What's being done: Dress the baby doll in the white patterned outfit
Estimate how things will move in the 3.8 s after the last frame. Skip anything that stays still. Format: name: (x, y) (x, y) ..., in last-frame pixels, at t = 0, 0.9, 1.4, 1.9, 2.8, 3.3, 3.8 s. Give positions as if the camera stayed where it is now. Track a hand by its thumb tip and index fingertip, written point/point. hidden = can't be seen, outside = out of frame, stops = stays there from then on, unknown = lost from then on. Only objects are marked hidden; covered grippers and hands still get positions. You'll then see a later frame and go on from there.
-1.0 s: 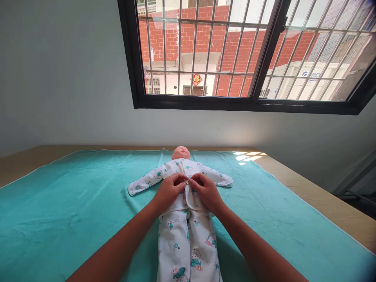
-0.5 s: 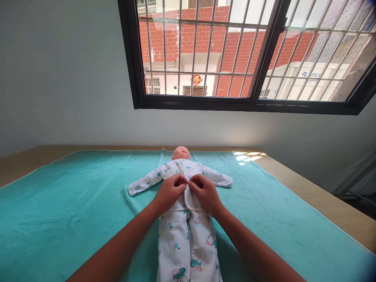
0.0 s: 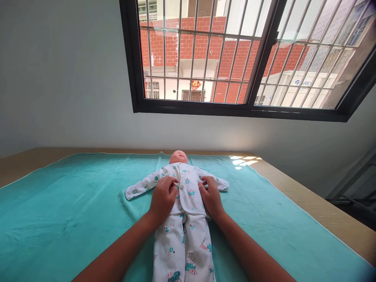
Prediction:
left hand: (174, 187)/(178, 186) (153, 225)/(158, 226) unknown
right hand: (200, 183)/(199, 181) (211, 215)/(203, 212) unknown

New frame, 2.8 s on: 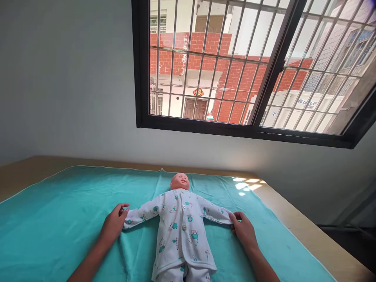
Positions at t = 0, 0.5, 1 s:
left hand: (127, 209)/(128, 208) (120, 204)/(119, 205) (117, 211)/(117, 204)
right hand: (231, 213)/(232, 217) (239, 210)/(241, 213) (237, 212)/(236, 208)

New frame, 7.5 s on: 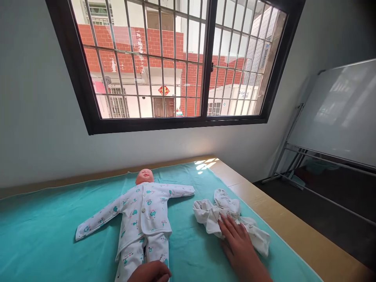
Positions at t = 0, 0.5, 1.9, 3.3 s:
right hand: (224, 241)/(216, 223) (177, 230)/(172, 229) (148, 183)/(147, 186) (146, 196)/(147, 200)

